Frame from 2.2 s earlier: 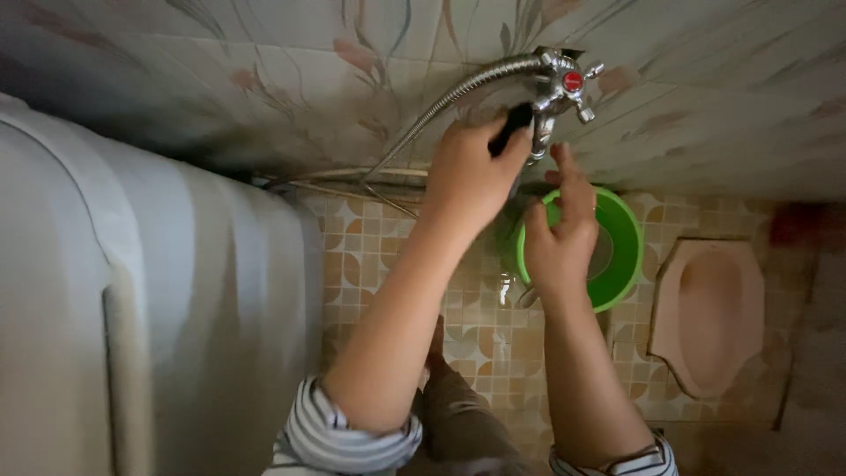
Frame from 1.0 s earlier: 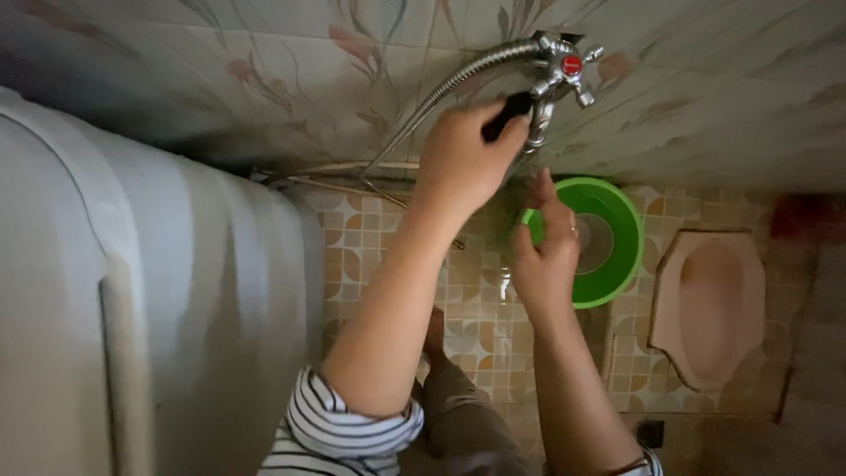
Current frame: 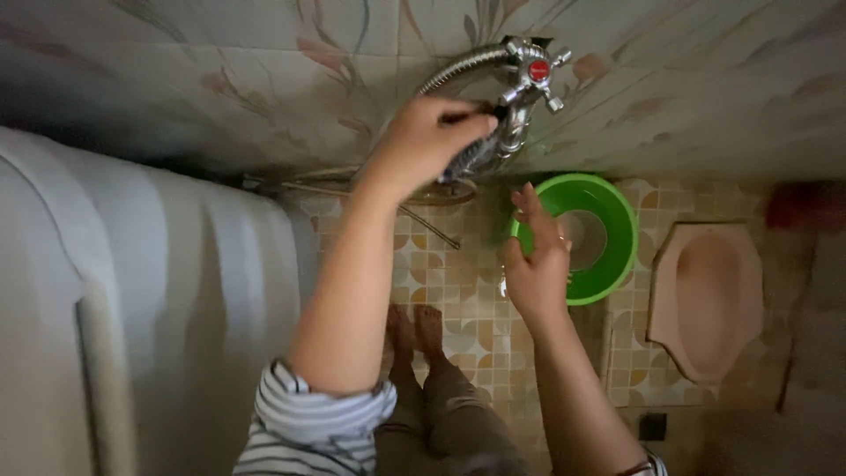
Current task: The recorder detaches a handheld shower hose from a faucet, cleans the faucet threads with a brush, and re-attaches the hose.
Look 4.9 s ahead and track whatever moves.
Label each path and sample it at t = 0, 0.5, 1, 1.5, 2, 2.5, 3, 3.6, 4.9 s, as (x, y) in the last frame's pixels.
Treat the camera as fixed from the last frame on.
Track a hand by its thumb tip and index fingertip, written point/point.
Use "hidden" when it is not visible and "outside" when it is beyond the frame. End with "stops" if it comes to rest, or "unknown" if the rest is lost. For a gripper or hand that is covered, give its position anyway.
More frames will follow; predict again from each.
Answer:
black scrub brush: (469, 145) (469, 143) (469, 141) (495, 133) (493, 147) (490, 154) (474, 199) (529, 170) (536, 157)
left hand: (488, 120)/(483, 113) (491, 121)/(489, 122) (495, 124)/(494, 122) (512, 133)/(486, 123) (521, 156)/(478, 130) (511, 167)/(469, 134) (460, 212)/(422, 177) (481, 206)/(463, 163) (486, 196)/(489, 149)
right hand: (515, 244)/(530, 186) (513, 245)/(529, 192) (524, 249)/(537, 194) (520, 251)/(535, 194) (516, 252)/(532, 201) (523, 256)/(535, 208) (504, 248)/(550, 206) (522, 183)/(586, 136) (509, 166)/(563, 122)

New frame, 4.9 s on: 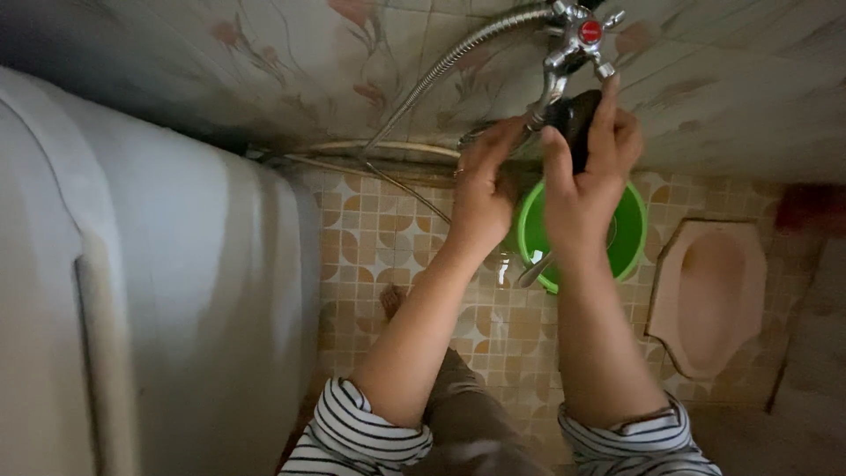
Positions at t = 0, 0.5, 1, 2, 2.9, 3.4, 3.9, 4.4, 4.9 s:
black scrub brush: (574, 128) (568, 141) (566, 141) (576, 131) (577, 130) (574, 163) (545, 158) (580, 145) (566, 146)
left hand: (513, 171)/(522, 120) (501, 176)/(520, 120) (512, 170)/(526, 118) (510, 176)/(530, 117) (515, 179)/(531, 119) (501, 181)/(522, 120) (480, 189)/(504, 133) (463, 210)/(488, 163) (457, 214)/(482, 166)
right hand: (543, 137)/(607, 90) (548, 141)/(612, 101) (541, 138)/(609, 100) (547, 133)/(618, 94) (558, 128)/(622, 87) (554, 157)/(607, 120) (559, 135)/(590, 106) (597, 97)/(568, 117) (582, 94)/(560, 107)

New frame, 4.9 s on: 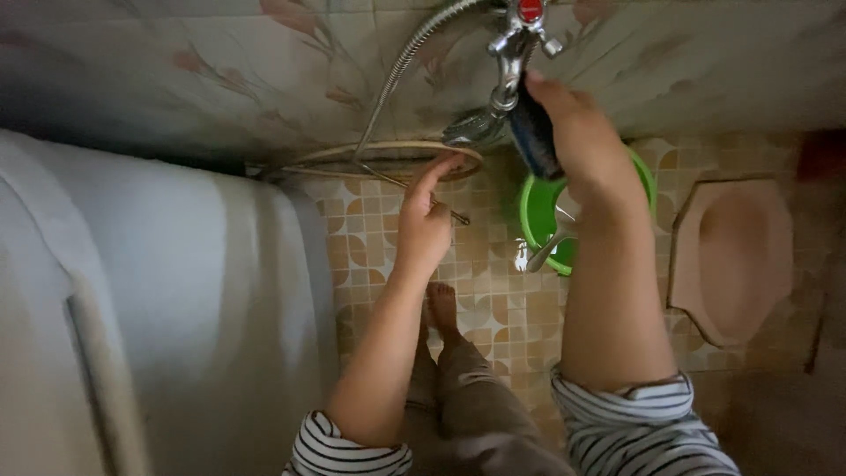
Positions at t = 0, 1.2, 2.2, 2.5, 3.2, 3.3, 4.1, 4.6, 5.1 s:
black scrub brush: (534, 128) (537, 144) (481, 137) (493, 137) (498, 147) (524, 176) (524, 172) (526, 200) (524, 207)
chrome cross tap handle with red cap: (530, 11) (530, 11) (530, 11) (530, 11) (530, 11) (530, 11) (552, 6) (532, 18) (532, 18)
left hand: (439, 208)/(457, 158) (438, 211)/(450, 169) (437, 229)/(445, 200) (439, 239)/(446, 207) (440, 230)/(450, 204) (445, 212)/(450, 189) (530, 37)/(496, 2) (481, 109)/(486, 116) (478, 99)/(482, 108)
right hand: (540, 74)/(524, 89) (556, 105)/(534, 113) (488, 152)/(483, 122) (498, 145)/(488, 119) (493, 162)/(501, 122) (505, 180)/(535, 142) (540, 164)/(532, 149) (547, 191)/(535, 183) (544, 198)/(534, 190)

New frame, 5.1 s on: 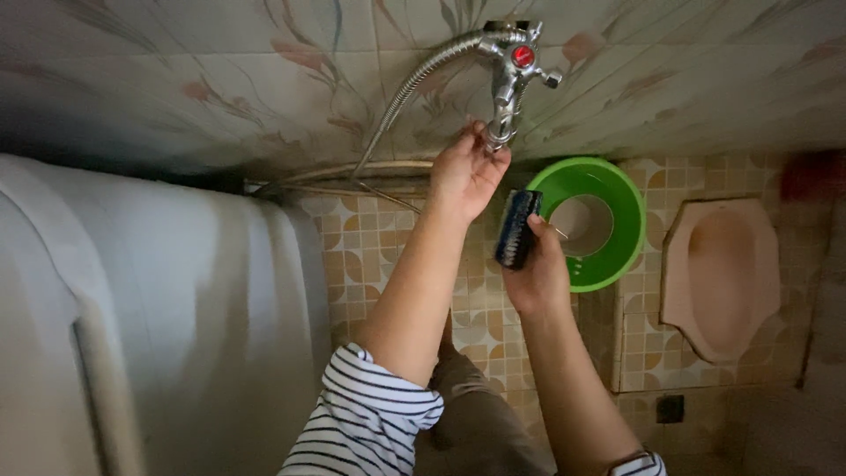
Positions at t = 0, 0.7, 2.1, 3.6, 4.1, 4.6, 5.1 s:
black scrub brush: (517, 229) (502, 228) (521, 235) (545, 151) (537, 164) (540, 171) (518, 152)
left hand: (472, 123)/(476, 132) (439, 68)/(482, 89) (466, 136)/(469, 144) (431, 199)/(433, 177) (485, 170)/(486, 131) (492, 145)/(492, 125) (485, 149)/(484, 131)
right hand: (537, 220)/(527, 212) (518, 218)/(516, 212) (535, 226)/(537, 208) (536, 174)/(559, 139) (509, 182)/(541, 147) (531, 169)/(566, 129) (526, 149)/(561, 105)

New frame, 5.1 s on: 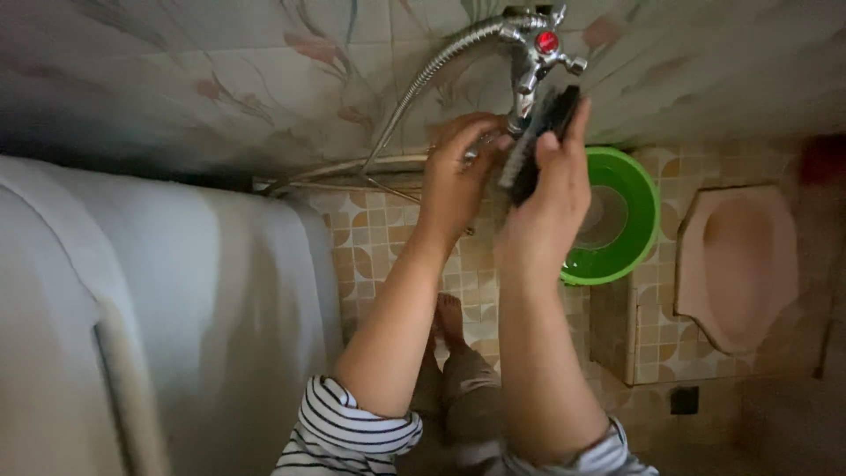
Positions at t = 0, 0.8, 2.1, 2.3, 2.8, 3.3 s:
black scrub brush: (541, 144) (547, 130) (553, 127) (576, 90) (574, 109) (471, 193)
left hand: (504, 142)/(503, 124) (497, 145)/(504, 123) (513, 139)/(513, 121) (513, 140)/(512, 121) (508, 137)/(505, 116) (459, 205)/(472, 200)
right hand: (550, 141)/(584, 95) (552, 108)/(590, 85) (564, 109)/(601, 79) (580, 80)/(608, 50) (586, 94)/(601, 64) (479, 195)/(523, 155)

